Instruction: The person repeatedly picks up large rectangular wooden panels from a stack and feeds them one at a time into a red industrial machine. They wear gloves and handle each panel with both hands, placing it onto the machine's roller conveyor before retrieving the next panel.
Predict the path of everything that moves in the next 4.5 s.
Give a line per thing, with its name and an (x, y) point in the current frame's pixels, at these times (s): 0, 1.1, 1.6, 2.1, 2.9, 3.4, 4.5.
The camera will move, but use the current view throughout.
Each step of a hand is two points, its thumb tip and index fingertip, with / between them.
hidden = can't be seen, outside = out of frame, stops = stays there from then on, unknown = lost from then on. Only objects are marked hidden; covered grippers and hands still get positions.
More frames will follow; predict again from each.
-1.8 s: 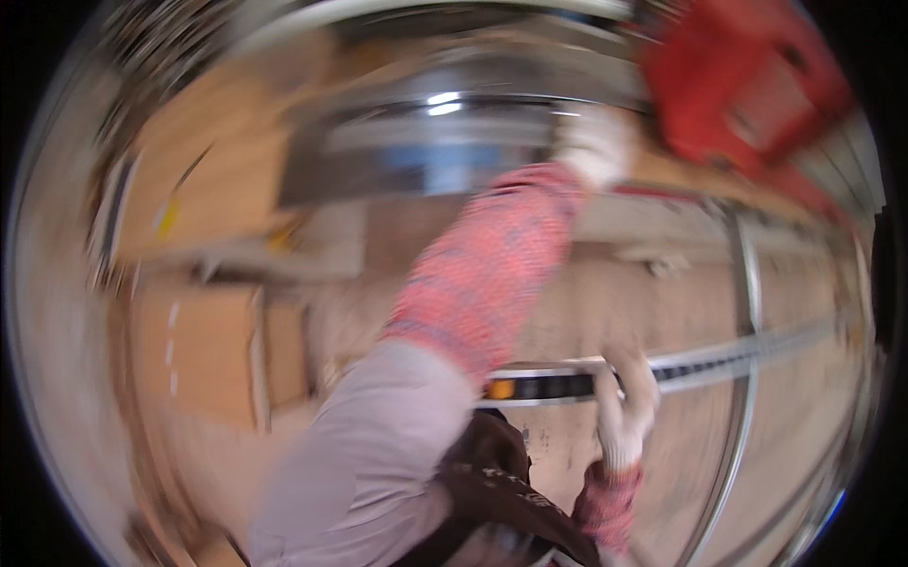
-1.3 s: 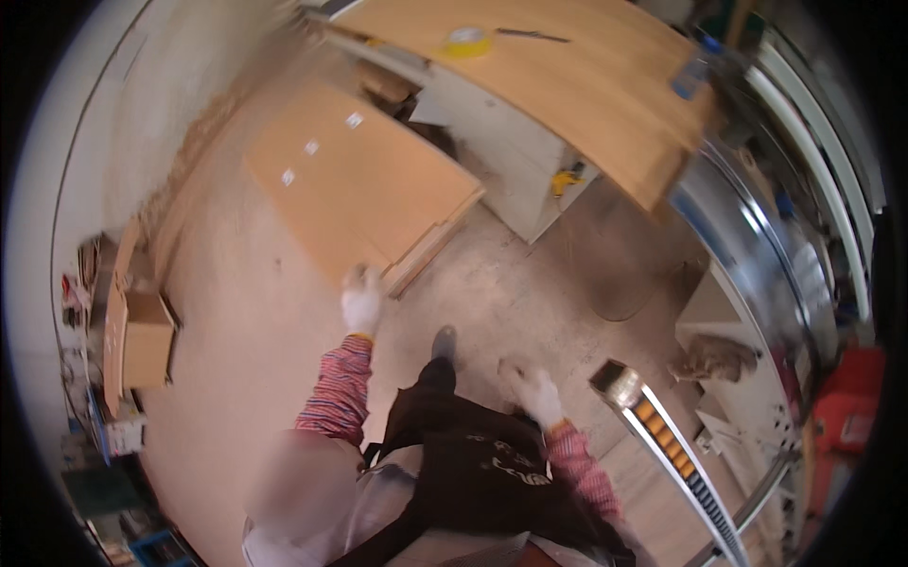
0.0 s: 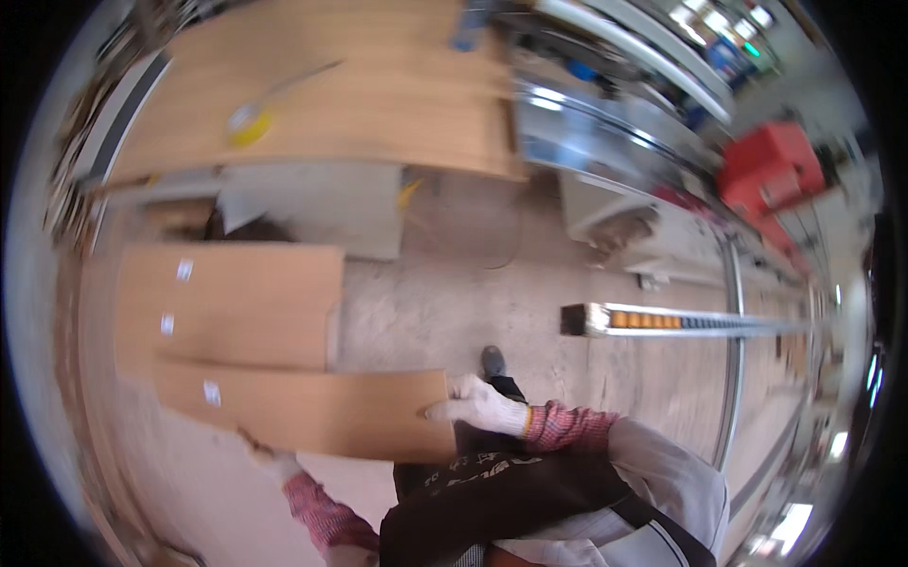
long wooden panel with white label: (291, 408) (560, 163) (569, 158) (603, 174) (689, 192) (724, 210) hidden
left hand: (239, 429)/(242, 412) (340, 136)/(336, 139) (334, 106)/(314, 115) (406, 103)/(383, 113) (596, 193)/(597, 153) (654, 214)/(654, 178) (310, 430)/(306, 436)
right hand: (433, 416)/(422, 405) (619, 218)/(636, 187) (620, 199)/(632, 166) (651, 213)/(660, 182) (669, 218)/(678, 192) (674, 219)/(685, 201) (375, 345)/(372, 351)

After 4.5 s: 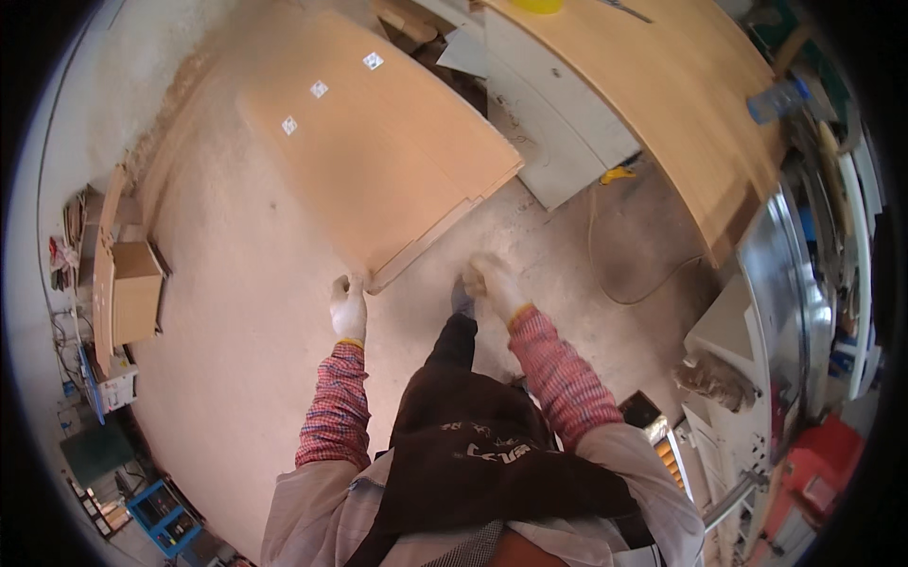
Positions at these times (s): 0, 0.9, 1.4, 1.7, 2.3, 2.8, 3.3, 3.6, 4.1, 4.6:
long wooden panel with white label: (357, 137) (372, 175) (481, 214) (670, 271) (742, 281) (746, 285) (764, 325) (788, 375) (798, 426) (795, 460)
left hand: (359, 273)/(349, 273) (363, 186)/(374, 184) (322, 130)/(334, 115) (396, 35)/(385, 20) (631, 77)/(626, 81) (659, 56)/(633, 36) (722, 147)/(705, 125) (758, 246)/(761, 225) (767, 355)/(777, 335) (776, 408)/(774, 395)
right hand: (479, 260)/(471, 262) (468, 289)/(463, 284) (636, 396)/(640, 359) (757, 436)/(750, 418) (742, 376)/(770, 366) (754, 364)/(783, 347) (760, 400)/(786, 385) (761, 425)/(787, 413) (760, 417)/(784, 407) (747, 456)/(756, 449)

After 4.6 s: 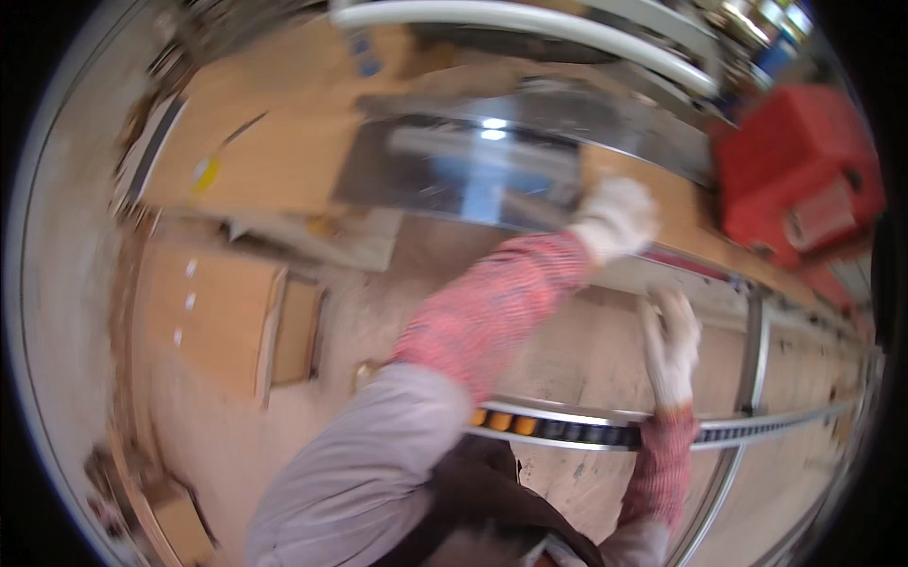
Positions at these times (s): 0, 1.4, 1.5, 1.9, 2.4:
left hand: (647, 231)/(633, 223) (298, 323)/(306, 330) (309, 333)/(319, 341) (236, 314)/(252, 307) (144, 278)/(155, 268)
right hand: (645, 310)/(651, 291) (324, 292)/(333, 285) (338, 303)/(346, 299) (319, 361)/(323, 350) (507, 331)/(530, 315)

